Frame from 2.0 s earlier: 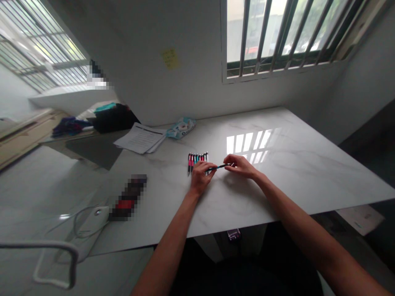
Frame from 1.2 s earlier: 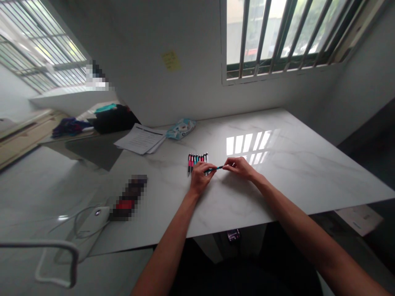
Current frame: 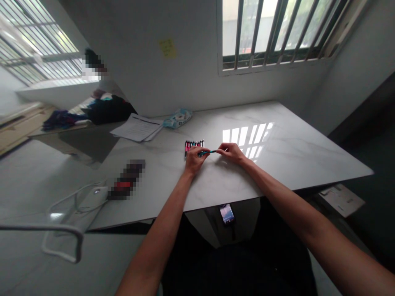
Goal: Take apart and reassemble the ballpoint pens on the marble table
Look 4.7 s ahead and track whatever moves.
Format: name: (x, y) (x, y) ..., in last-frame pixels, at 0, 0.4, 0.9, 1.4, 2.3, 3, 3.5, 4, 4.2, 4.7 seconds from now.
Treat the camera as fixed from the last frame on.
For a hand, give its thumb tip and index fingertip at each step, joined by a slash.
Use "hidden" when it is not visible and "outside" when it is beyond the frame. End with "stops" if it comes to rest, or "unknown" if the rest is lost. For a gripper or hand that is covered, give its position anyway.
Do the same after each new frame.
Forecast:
bunch of colored pens: (194, 146) (194, 146) (194, 146) (194, 146) (194, 152) (184, 147) (249, 131) (257, 132) stops
left hand: (209, 153)/(210, 151) (208, 150)/(209, 146) (201, 146)/(202, 140) (201, 146)/(200, 138) (183, 147)/(181, 144) (174, 148)/(173, 142) (190, 149)/(191, 143) (196, 135)/(198, 131) (196, 137)/(199, 134) (196, 138)/(200, 137)
right hand: (216, 150)/(218, 153) (216, 149)/(217, 153) (213, 157)/(215, 158) (213, 156)/(215, 157) (189, 146)/(205, 148) (189, 147)/(191, 146) (248, 133)/(254, 129) (261, 127)/(264, 130) (257, 132)/(261, 134) (256, 136)/(260, 135)

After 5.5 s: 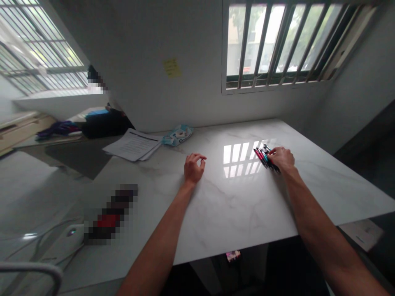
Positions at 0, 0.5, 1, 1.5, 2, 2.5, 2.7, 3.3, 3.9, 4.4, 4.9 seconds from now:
red ballpoint pen: hidden (240, 150) (206, 156) (210, 162) (211, 164) (210, 164) (205, 163) (194, 157) (218, 165) stops
left hand: (202, 160)/(207, 159) (208, 155)/(214, 161) (209, 159)/(210, 158) (211, 160)/(214, 167) (214, 163)/(215, 169) (213, 162)/(213, 171) (207, 157)/(209, 166) (195, 153)/(197, 155) (221, 166)/(221, 165) stops
right hand: (268, 156)/(270, 154) (238, 151)/(234, 150) (209, 152)/(216, 163) (214, 152)/(219, 160) (213, 155)/(221, 164) (213, 158)/(214, 158) (217, 155)/(219, 151) (207, 165)/(204, 158) (214, 158)/(221, 162) (216, 160)/(214, 151) (216, 160)/(214, 150)

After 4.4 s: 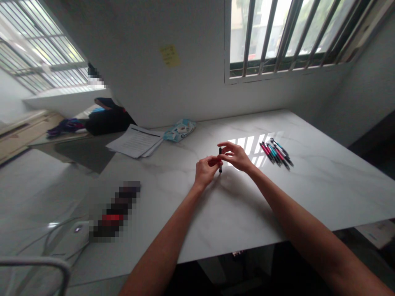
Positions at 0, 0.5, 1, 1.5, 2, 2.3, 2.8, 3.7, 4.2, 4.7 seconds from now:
red ballpoint pen: (220, 160) (220, 159) (220, 159) (220, 160) (202, 156) (193, 155) (197, 156) (208, 156) (201, 158) hidden
black pen top: hidden hidden hidden (220, 147) (217, 147) (214, 160) (208, 160) hidden hidden (211, 161)
thin pen refill: hidden hidden hidden hidden (198, 144) (196, 144) (192, 144) (219, 145) (211, 161) hidden
left hand: (224, 163)/(222, 159) (223, 161)/(222, 159) (223, 162)/(222, 159) (224, 163)/(223, 159) (205, 154)/(202, 152) (196, 152)/(194, 152) (199, 154)/(197, 153) (211, 159)/(213, 157) (210, 157)/(209, 158) unknown
right hand: (219, 156)/(217, 146) (218, 155)/(217, 145) (219, 154)/(216, 141) (220, 154)/(219, 144) (217, 152)/(216, 146) (215, 166)/(214, 157) (212, 165)/(207, 148) (220, 143)/(218, 143) (210, 163)/(206, 162) (220, 160)/(219, 156)

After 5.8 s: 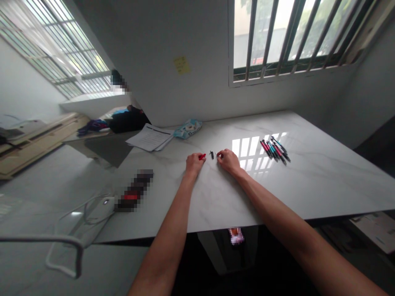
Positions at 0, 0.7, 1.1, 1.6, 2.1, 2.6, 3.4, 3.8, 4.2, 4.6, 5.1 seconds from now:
red ballpoint pen: (201, 156) (204, 155) (206, 156) (204, 152) (208, 150) (221, 145) (225, 153) (225, 152) (218, 156) (216, 157) (214, 157)
left hand: (205, 159)/(205, 157) (210, 156)/(208, 156) (210, 157)/(210, 157) (209, 152)/(209, 148) (208, 146)/(206, 144) (218, 152)/(216, 151) (210, 151)/(209, 152) (210, 159)/(211, 158) (210, 158)/(211, 156) (211, 158)/(211, 153) (215, 167)/(212, 149)
right hand: (220, 158)/(217, 156) (217, 157)/(215, 156) (216, 158)/(215, 156) (217, 158)/(214, 155) (211, 153)/(211, 152) (219, 144)/(218, 143) (224, 152)/(226, 153) (223, 152)/(224, 153) (218, 156)/(217, 156) (216, 157)/(214, 156) (215, 157)/(213, 155)

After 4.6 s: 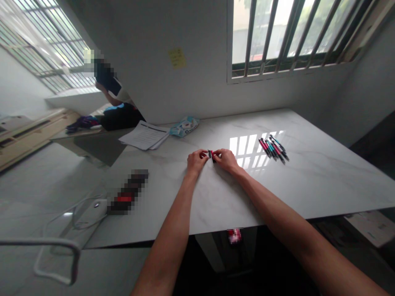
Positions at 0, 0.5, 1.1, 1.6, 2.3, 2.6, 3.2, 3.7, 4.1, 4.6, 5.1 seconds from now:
red ballpoint pen: hidden hidden hidden (263, 146) (263, 145) (256, 140) (220, 164) (220, 163) (221, 164) (215, 160) (193, 156)
left hand: (208, 157)/(209, 152) (213, 167)/(210, 148) (210, 163)/(209, 148) (211, 159)/(207, 146) (213, 155)/(214, 147) (217, 154)/(219, 146) (226, 164)/(227, 163) (223, 160)/(227, 167) (225, 160)/(228, 169) (217, 155)/(222, 160) (197, 150)/(200, 150)
right hand: (214, 156)/(211, 155) (213, 156)/(211, 154) (212, 156)/(210, 154) (220, 150)/(217, 146) (267, 152)/(271, 151) (260, 146)/(262, 146) (222, 152)/(231, 162) (223, 157)/(226, 159) (225, 159)/(226, 152) (230, 155)/(231, 148) (219, 148)/(216, 144)

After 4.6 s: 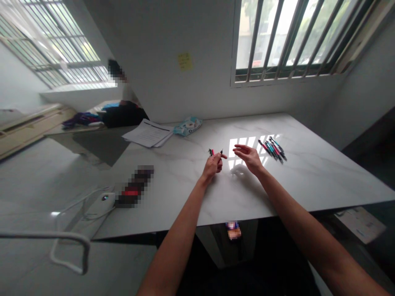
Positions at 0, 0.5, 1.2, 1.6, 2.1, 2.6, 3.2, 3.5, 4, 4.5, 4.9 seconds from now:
red ballpoint pen: (220, 157) (199, 153) (217, 156) (221, 157) (221, 156) (221, 156) (220, 159) (220, 159) (218, 159) stops
black pen top: hidden hidden hidden hidden hidden hidden (221, 143) (231, 126) (227, 149) (223, 150) (222, 151)
left hand: (221, 152)/(225, 158) (202, 148)/(205, 148) unknown
right hand: (234, 153)/(234, 147) (222, 147)/(219, 144) (216, 151)/(228, 156) (218, 151)/(218, 151) (219, 152)/(217, 143) (219, 152)/(217, 144) (220, 146)/(218, 137) (228, 129)/(229, 121) (227, 154)/(224, 144) (226, 154)/(221, 144) (220, 149)/(219, 146)

